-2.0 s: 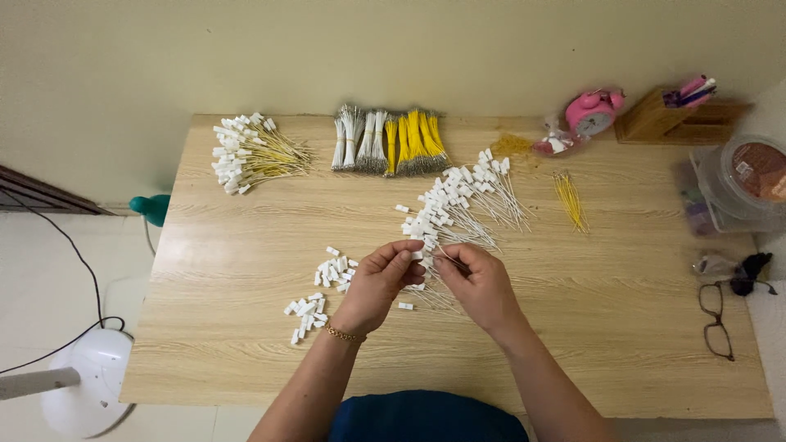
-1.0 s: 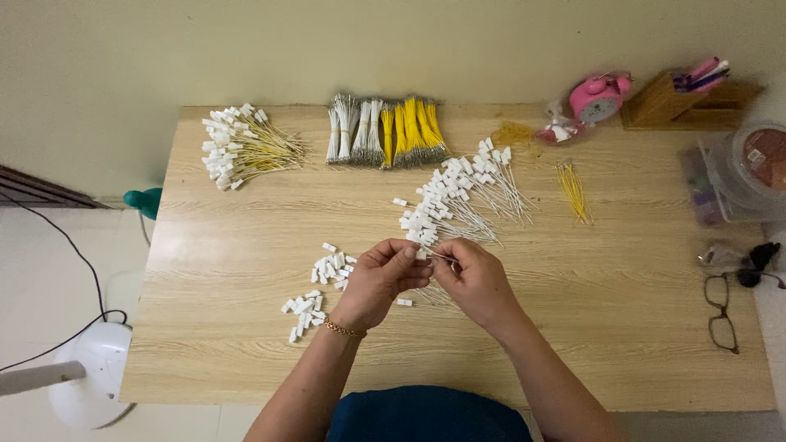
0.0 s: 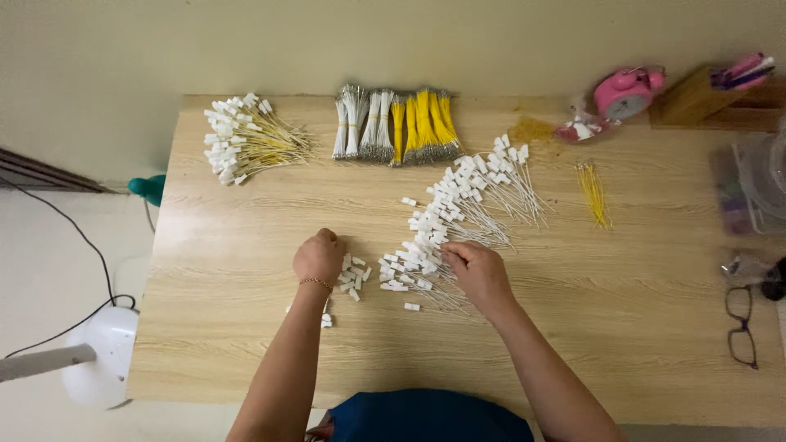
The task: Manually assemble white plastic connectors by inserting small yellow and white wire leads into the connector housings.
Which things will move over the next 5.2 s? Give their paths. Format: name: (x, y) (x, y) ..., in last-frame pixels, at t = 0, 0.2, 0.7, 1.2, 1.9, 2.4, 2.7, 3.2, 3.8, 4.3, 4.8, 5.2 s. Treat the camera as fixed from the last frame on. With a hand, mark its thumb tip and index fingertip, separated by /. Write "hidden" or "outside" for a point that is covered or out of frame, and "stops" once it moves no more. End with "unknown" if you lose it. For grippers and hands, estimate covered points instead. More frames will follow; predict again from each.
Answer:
white plastic connector: (340, 235) (340, 231) (429, 245) (433, 258) (438, 263) (436, 259) (429, 254) hidden hidden hidden hidden hidden
pile of white connector housings: (350, 274) (350, 274) (350, 274) (350, 274) (350, 274) (350, 274) (350, 274) (327, 268) (308, 264) (307, 266) (324, 227) (323, 212)
left hand: (342, 245)/(335, 246) (351, 237)/(346, 230) (414, 233)/(420, 232) (414, 238)/(420, 239) (423, 243)/(421, 248) (422, 243)/(421, 251) (424, 247)/(419, 250) (373, 274)/(374, 263) (344, 310)/(317, 274) (353, 296)/(306, 256) (357, 257)/(316, 213) (367, 256)/(341, 220)
right hand: (446, 256)/(440, 248) (455, 253)/(448, 245) (450, 259)/(446, 252) (459, 264)/(455, 261) (460, 264)/(455, 258) (445, 263)/(447, 263) (438, 260)/(440, 256) (436, 275)/(435, 267) (369, 306)/(360, 267) (328, 241)/(346, 243) (363, 233)/(351, 224) (434, 112)/(453, 130)

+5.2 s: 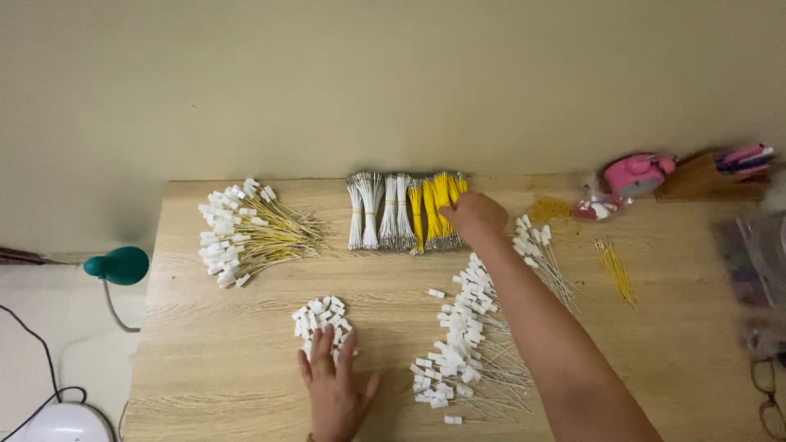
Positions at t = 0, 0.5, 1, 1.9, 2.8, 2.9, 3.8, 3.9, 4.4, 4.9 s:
bundle of yellow wire leads: (457, 205) (466, 199) (444, 345) outside outside outside outside outside (407, 440) outside
left hand: (382, 371)/(353, 336) (377, 373)/(355, 336) (428, 370)/(395, 320) outside outside/(441, 390) outside/(431, 387) outside/(418, 389) outside/(417, 389) (420, 430)/(410, 373) outside
right hand: (443, 207)/(463, 224) (459, 196)/(460, 197) (453, 364)/(438, 331) outside (474, 436)/(479, 440) (479, 438)/(479, 441) (435, 424)/(425, 388) (437, 422)/(427, 413) outside (491, 367)/(482, 363)

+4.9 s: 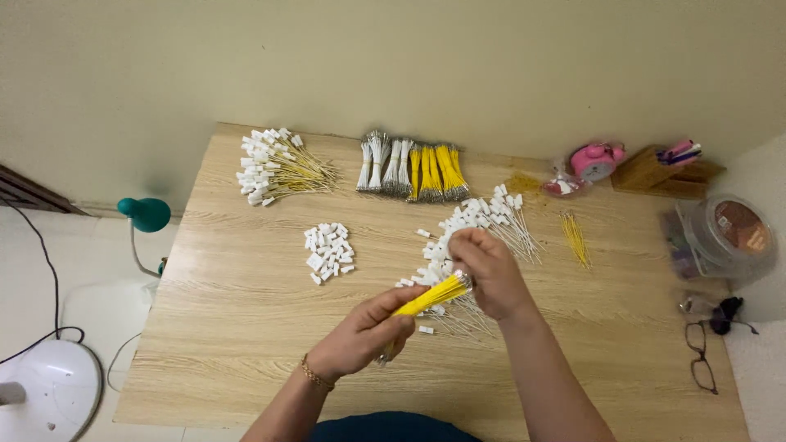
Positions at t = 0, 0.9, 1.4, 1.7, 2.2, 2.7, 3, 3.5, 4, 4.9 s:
bundle of yellow wire leads: (418, 306) (412, 288) (408, 290) (387, 276) (430, 330) (409, 348) (429, 335) (486, 357) (592, 365) (574, 369)
left hand: (410, 322)/(429, 292) (414, 298)/(420, 273) (404, 295)/(414, 264) (387, 282)/(387, 261) (428, 334)/(448, 324) (420, 361)/(430, 331) (438, 349)/(438, 314) (413, 345)/(410, 329) (362, 317)/(317, 279) (370, 286)/(349, 260)
right hand: (455, 244)/(449, 244) (464, 264)/(456, 264) (424, 298)/(419, 289) (449, 293)/(447, 300) (469, 271)/(469, 276) (534, 188)/(531, 183) (469, 281)/(476, 282) (486, 362)/(485, 368) (587, 367)/(594, 374) (576, 358)/(578, 359)

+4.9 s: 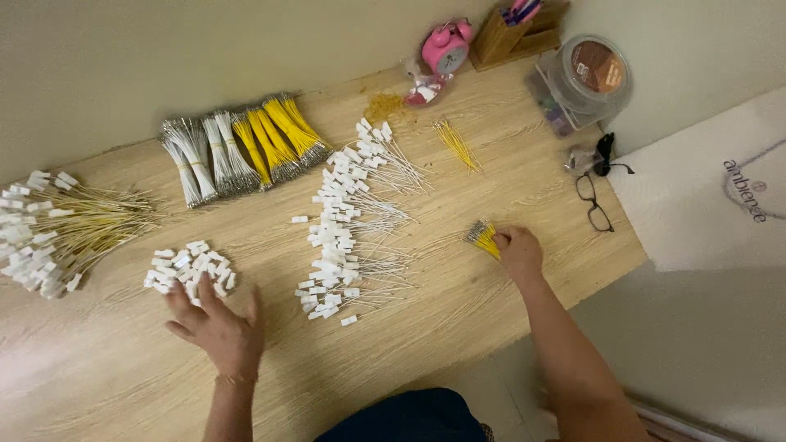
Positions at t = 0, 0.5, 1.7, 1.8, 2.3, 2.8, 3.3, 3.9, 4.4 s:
white connector with wire lead: hidden hidden (316, 336) (313, 339) (306, 344) (303, 355) (317, 355) hidden hidden
small bunch of yellow wire leads: hidden hidden (350, 324) (344, 331) (340, 341) (340, 343) (335, 343) (405, 287) (386, 304)
left hand: (252, 285)/(205, 273) (320, 341)/(320, 325) (304, 344)/(310, 330) (305, 348)/(309, 334) (289, 352)/(297, 337) (285, 353)/(298, 341) (308, 355)/(312, 348) (296, 335)/(294, 327) (330, 301)/(329, 291)
right hand: (497, 238)/(500, 236) (511, 220)/(510, 209) (334, 344)/(331, 330) (328, 350)/(323, 337) (329, 355)/(325, 347) (329, 361)/(328, 353) (327, 359)/(329, 348) (405, 292)/(405, 282) (374, 310)/(374, 307)

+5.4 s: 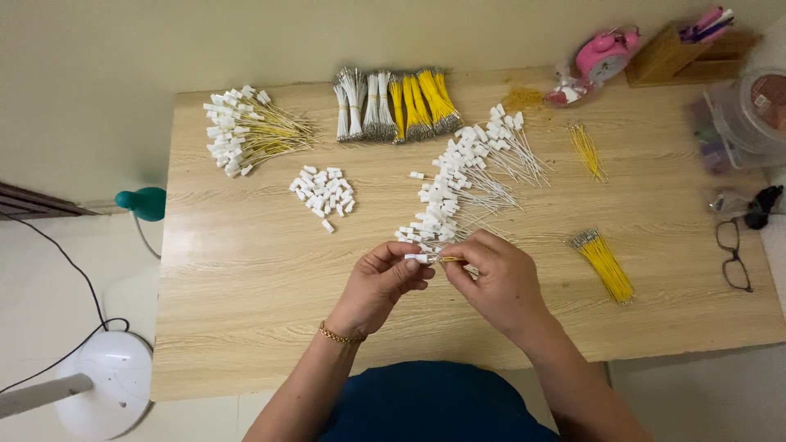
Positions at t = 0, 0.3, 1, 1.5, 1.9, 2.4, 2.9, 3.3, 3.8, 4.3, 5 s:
white connector with wire lead: (416, 258) (421, 259) (419, 262) (393, 275) hidden hidden hidden hidden hidden hidden hidden
white connector with wire lead: hidden hidden hidden hidden hidden (410, 243) (414, 254) (414, 253) (413, 256) (389, 279) hidden
left hand: (414, 262)/(417, 250) (417, 262)/(421, 249) (419, 264)/(421, 256) (399, 279)/(400, 271) (407, 253)/(406, 237) (412, 252)/(407, 241) (414, 259)/(409, 243) (415, 258)/(407, 245) (421, 260)/(413, 249) (392, 289)/(389, 274) (422, 254)/(425, 243)
right hand: (448, 264)/(445, 262) (445, 263)/(441, 259) (437, 269)/(441, 265) (476, 263)/(472, 256) (486, 264)/(486, 262) (463, 256)/(463, 247) (439, 263)/(436, 258) (444, 262)/(438, 254) (429, 261)/(429, 259) (481, 260)/(477, 243) (460, 254)/(450, 246)

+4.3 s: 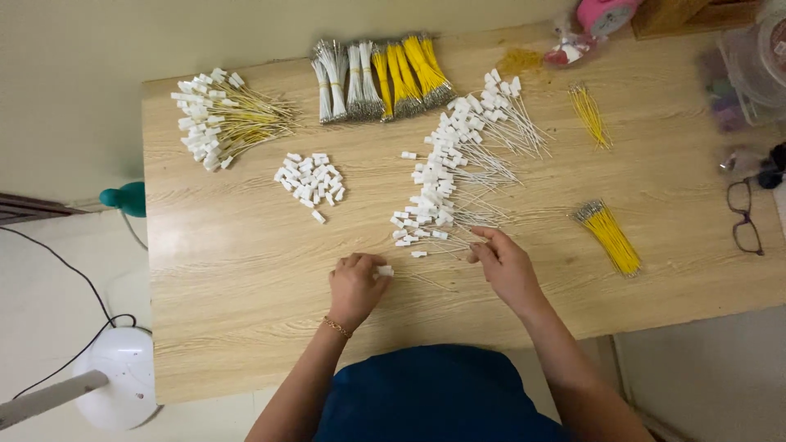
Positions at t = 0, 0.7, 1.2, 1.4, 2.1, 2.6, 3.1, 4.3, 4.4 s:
white connector with wire lead: hidden (423, 236) (405, 245) (413, 249) (416, 251) hidden hidden hidden hidden
left hand: (386, 279)/(383, 264) (413, 245)/(416, 234) (398, 246)/(407, 231) (397, 244)/(411, 239) (409, 250)/(412, 242) (394, 269)/(393, 263) (393, 292)/(392, 284) (398, 254)/(398, 231) (406, 251)/(411, 228)
right hand: (477, 248)/(471, 230) (452, 247)/(441, 239) (434, 255)/(431, 255) (434, 259)/(434, 261) (427, 255)/(427, 256) (431, 273)/(431, 274) (495, 266)/(494, 265) (622, 224)/(622, 223) (629, 218)/(630, 215)

